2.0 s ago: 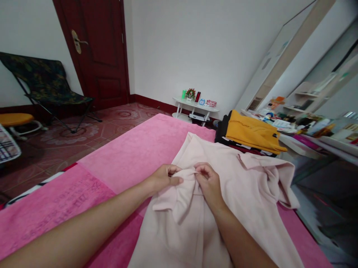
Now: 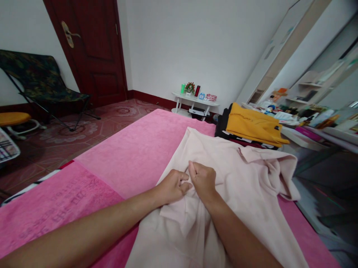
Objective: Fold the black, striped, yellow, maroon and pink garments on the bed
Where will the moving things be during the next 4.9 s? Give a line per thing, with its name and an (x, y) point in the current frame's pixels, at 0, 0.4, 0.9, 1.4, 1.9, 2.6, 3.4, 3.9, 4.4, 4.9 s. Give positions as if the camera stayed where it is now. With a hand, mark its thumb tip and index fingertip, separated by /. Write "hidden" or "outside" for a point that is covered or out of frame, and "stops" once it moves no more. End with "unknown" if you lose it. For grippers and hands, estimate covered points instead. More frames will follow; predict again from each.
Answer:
pale pink sweatshirt: (207, 203) (208, 204) (207, 203) (207, 205) (209, 207) (210, 208) (209, 209) (208, 209) (208, 209) (212, 218)
left hand: (189, 185)/(186, 190) (190, 188)/(187, 192) (189, 180)/(189, 183) (189, 185)/(189, 188) (190, 166)/(187, 178) (191, 184)/(187, 187) (187, 185)/(186, 188) (187, 185)/(187, 187) (189, 182)/(186, 185) (211, 187)/(209, 183)
right hand: (188, 165)/(190, 177) (187, 167)/(189, 179) (202, 160)/(207, 176) (186, 166)/(188, 176) (197, 172)/(198, 172) (197, 182)/(190, 182) (198, 186)/(193, 185) (197, 187)/(192, 186) (207, 186)/(199, 182) (211, 202)/(209, 196)

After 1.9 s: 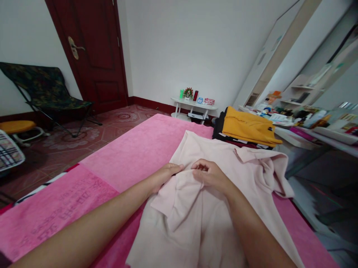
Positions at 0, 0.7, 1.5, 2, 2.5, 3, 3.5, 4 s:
pale pink sweatshirt: (204, 203) (205, 204) (204, 205) (204, 205) (204, 205) (203, 208) (211, 193) (210, 190)
left hand: (186, 166)/(184, 177) (188, 182)/(184, 185) (184, 183)/(184, 187) (184, 183)/(184, 186) (185, 181)/(183, 184) (201, 180)/(199, 177) (184, 159)/(183, 160) (194, 134)/(190, 131)
right hand: (193, 171)/(194, 172) (193, 181)/(186, 181) (194, 184)/(189, 183) (193, 185)/(188, 184) (203, 185)/(196, 181) (203, 196)/(203, 192) (176, 187)/(177, 189) (176, 189)/(176, 188)

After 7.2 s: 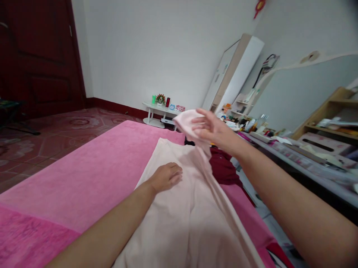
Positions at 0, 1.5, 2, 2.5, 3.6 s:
pale pink sweatshirt: (187, 205) (171, 207) (179, 193) (175, 185) (176, 184)
left hand: (181, 177)/(184, 174) (188, 138)/(187, 137) unknown

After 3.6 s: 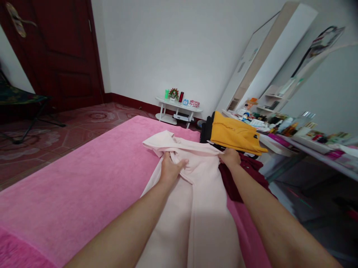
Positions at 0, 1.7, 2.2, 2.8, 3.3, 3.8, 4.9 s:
pale pink sweatshirt: (189, 203) (193, 255) (191, 244) (181, 226) (181, 224) (180, 229) (187, 209)
left hand: (186, 160)/(176, 152) (233, 217)/(244, 226) outside/(240, 236) (162, 167)/(167, 154) (153, 139)/(154, 142) (154, 153)/(153, 154) (215, 197)/(222, 193)

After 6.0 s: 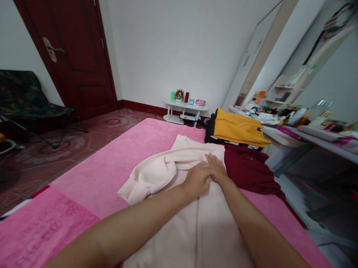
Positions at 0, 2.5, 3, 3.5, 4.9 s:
pale pink sweatshirt: (190, 205) (196, 196) (194, 191) (195, 191) (189, 219)
left hand: (206, 178)/(217, 178) (205, 172)/(205, 165) (191, 163)/(196, 161) (190, 162)/(188, 161) (173, 234)/(197, 223)
right hand: (205, 162)/(207, 155) (219, 151)/(221, 148) (219, 148)/(214, 145) (210, 147)/(208, 147) (241, 247)/(234, 242)

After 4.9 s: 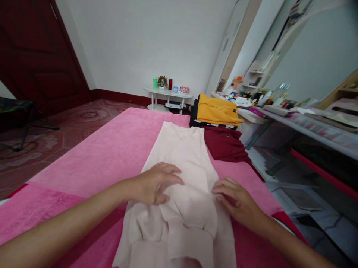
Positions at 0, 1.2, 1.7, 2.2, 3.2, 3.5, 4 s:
pale pink sweatshirt: (178, 186) (179, 190) (179, 187) (179, 185) (188, 167) (182, 158) (182, 152)
left hand: (165, 198)/(184, 187) (180, 170)/(175, 163) (193, 181)/(190, 175) (166, 208)/(177, 209) (162, 146)/(163, 147) (163, 139)/(161, 133) (162, 133)/(162, 129)
right hand: (217, 197)/(212, 196) (193, 204)/(197, 207) (173, 242)/(169, 231) (225, 199)/(208, 187) (212, 165)/(206, 159) (203, 142)/(204, 139) (205, 137)/(205, 135)

